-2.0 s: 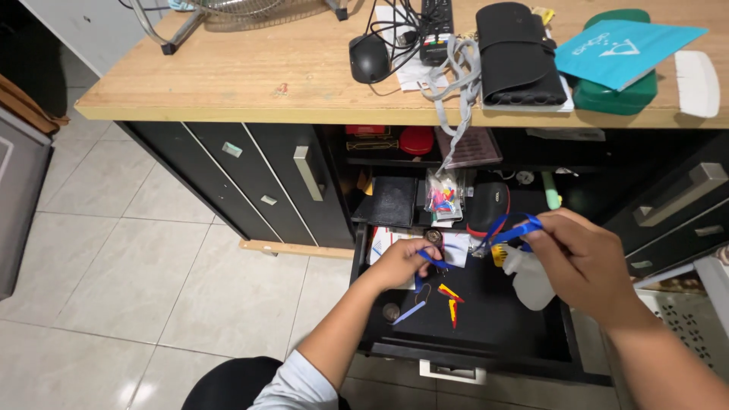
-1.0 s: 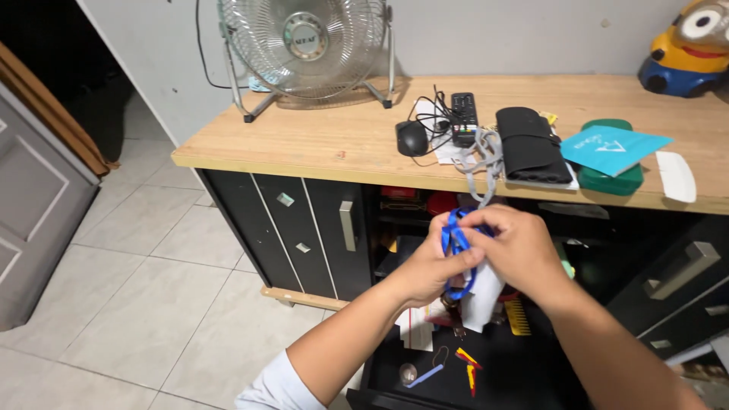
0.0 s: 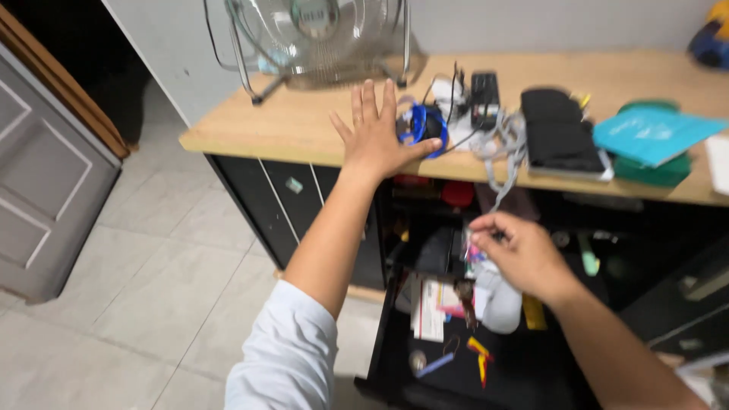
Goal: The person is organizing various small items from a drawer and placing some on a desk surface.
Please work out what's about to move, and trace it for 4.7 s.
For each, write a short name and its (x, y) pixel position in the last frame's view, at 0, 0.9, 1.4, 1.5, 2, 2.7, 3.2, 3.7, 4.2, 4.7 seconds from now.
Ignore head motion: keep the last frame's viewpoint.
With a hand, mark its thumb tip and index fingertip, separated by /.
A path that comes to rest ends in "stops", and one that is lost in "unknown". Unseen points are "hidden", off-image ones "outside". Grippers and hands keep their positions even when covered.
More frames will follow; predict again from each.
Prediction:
blue lanyard: (424, 129) (424, 129) (410, 196) (434, 214) (495, 285) (541, 220) stops
white tissue: (498, 301) (529, 356) (521, 356) (518, 355) (526, 364) (557, 269) (535, 381) (514, 384) (528, 353) (521, 365)
left hand: (435, 140)/(384, 74) (432, 230)/(405, 198) (394, 173)/(405, 156) (411, 186)/(424, 173) (476, 265)/(479, 264) (490, 227)/(483, 215) (426, 318)/(404, 303) (449, 308)/(426, 288) (496, 227)/(484, 209) (489, 87)/(484, 85)
right hand: (475, 238)/(474, 231) (498, 298)/(498, 290) (489, 302)/(489, 290) (486, 304)/(488, 282) (500, 297)/(496, 298) (536, 212)/(585, 191) (494, 324)/(508, 320) (479, 338)/(489, 327) (499, 304)/(508, 295) (491, 315)/(497, 303)

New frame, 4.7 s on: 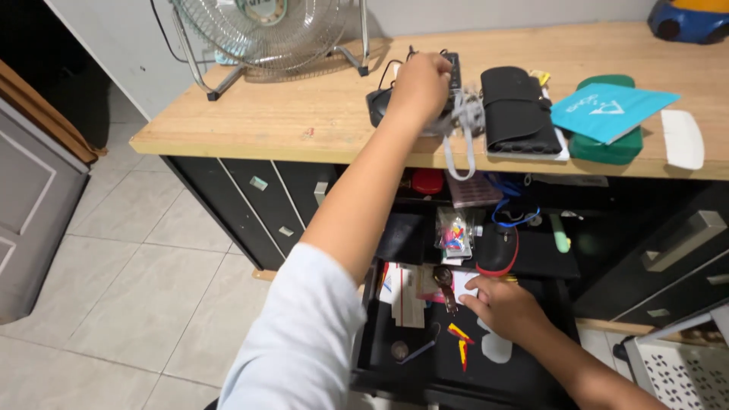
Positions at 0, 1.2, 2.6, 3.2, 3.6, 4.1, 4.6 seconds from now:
white tissue: (496, 345) (496, 362) (569, 243) (566, 267) (513, 340) (506, 324) (507, 329)
brown wristwatch: (443, 277) hidden (583, 206) (578, 209) stops
left hand: (448, 71)/(444, 69) (458, 285)/(447, 275) (445, 284)/(450, 289) (419, 296)/(420, 298) (424, 301)/(420, 301) (417, 303)/(412, 303) (417, 307)/(415, 307)
right hand: (466, 299)/(472, 286) (469, 327)/(471, 315) (582, 194)/(579, 192) (574, 217)/(599, 219) (499, 304)/(497, 296) (497, 311)/(499, 301) (498, 297)/(496, 298)

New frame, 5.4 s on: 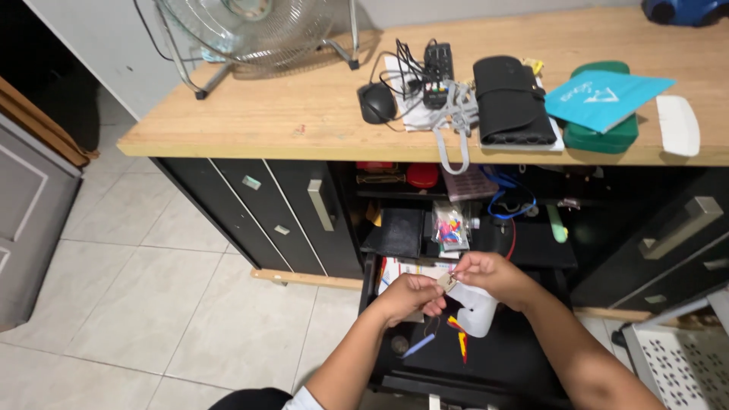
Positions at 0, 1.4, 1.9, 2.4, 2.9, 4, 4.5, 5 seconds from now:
white tissue: (475, 310) (558, 325) (559, 320) (506, 332) (481, 329) (500, 308) (473, 296) (442, 282)
metal keys: (447, 280) (398, 131) stops
yellow wide-tooth comb: (512, 278) (512, 278) (513, 275) (489, 284) (458, 282) (475, 245) (456, 206) (346, 134)
small clear zip bag: hidden (488, 297) (488, 297) (487, 304) (440, 299) (427, 243) (385, 192) (348, 155)
left hand: (438, 290)/(445, 294) (412, 215)/(410, 216) (410, 294)/(386, 271) (407, 300)/(394, 282) (451, 323)/(452, 320) (433, 268)/(443, 246) (380, 212)/(372, 199) (342, 150)/(332, 132)
right hand: (457, 277)/(455, 278) (525, 287)/(536, 286) (518, 292)/(522, 294) (488, 304)/(506, 293) (464, 311)/(455, 301) (486, 271)/(476, 255) (473, 236)/(478, 215) (378, 163)/(366, 148)

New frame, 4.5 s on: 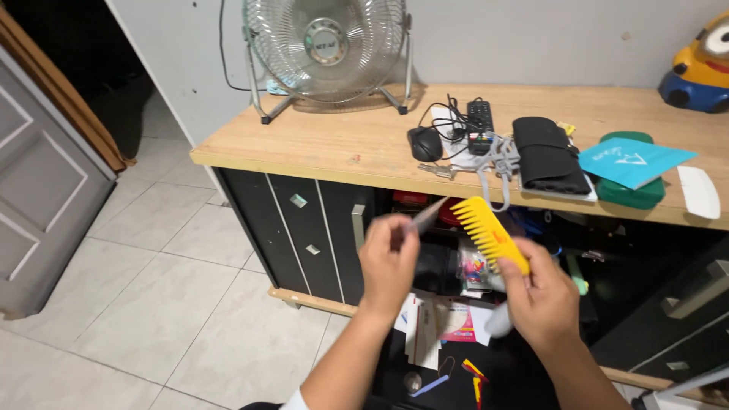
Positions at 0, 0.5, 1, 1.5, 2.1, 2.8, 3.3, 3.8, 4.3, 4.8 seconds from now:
white tissue: (499, 320) (470, 305) (444, 291) (500, 377) (480, 353) (470, 367) (495, 369) (519, 340) (540, 340) (529, 324)
yellow wide-tooth comb: (490, 235) (397, 161) (402, 156) stops
small clear zip bag: (427, 215) (401, 182) (375, 150) stops
pink and white packet: (458, 323) (458, 323) (458, 323) (458, 323) (458, 323) (444, 322) (452, 346) (464, 294) (476, 285) (474, 276)
left hand: (418, 233)/(413, 221) (386, 176)/(379, 160) (410, 248)/(398, 226) (428, 329)/(408, 318) (441, 356)/(437, 325) (432, 322)/(429, 320) (435, 350)/(437, 349) (450, 308)/(452, 309) (444, 296)/(446, 298) (452, 301)/(457, 298)
right hand: (502, 264)/(507, 246) (421, 190)/(413, 176) (428, 260)/(429, 242) (479, 333)/(480, 326) (476, 317)/(482, 314) (455, 332)/(449, 329) (471, 337)/(466, 334) (502, 310)/(491, 298) (517, 300)/(512, 301) (524, 280)/(515, 276)

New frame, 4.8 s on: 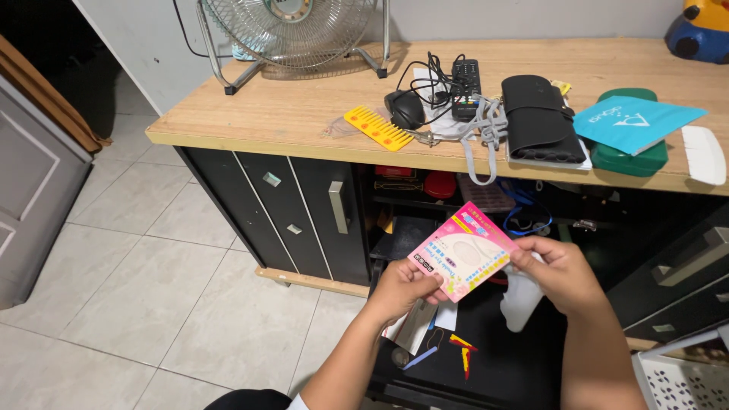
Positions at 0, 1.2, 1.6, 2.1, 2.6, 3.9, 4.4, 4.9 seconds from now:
white tissue: (521, 298) (482, 311) (496, 325) (482, 360) (481, 353) (467, 317) (454, 302) (437, 289)
pink and white packet: (464, 252) (321, 133) (310, 122) stops
pair of red and yellow clips: (464, 352) (464, 352) (464, 352) (464, 352) (456, 326) (350, 111) (330, 114) (330, 114)
left hand: (440, 279)/(445, 275) (314, 138)/(319, 145) (385, 214)/(377, 233) (435, 340)/(429, 331) (439, 338)/(431, 333) (357, 127)/(344, 114) (392, 204)/(386, 198) (425, 263)/(430, 267)
right hand: (516, 254)/(507, 250) (475, 268)/(467, 266) (469, 277)/(467, 275) (466, 354)/(463, 324) (465, 343)/(465, 326) (450, 274)/(452, 277) (452, 274)/(452, 268) (465, 264)/(461, 259)

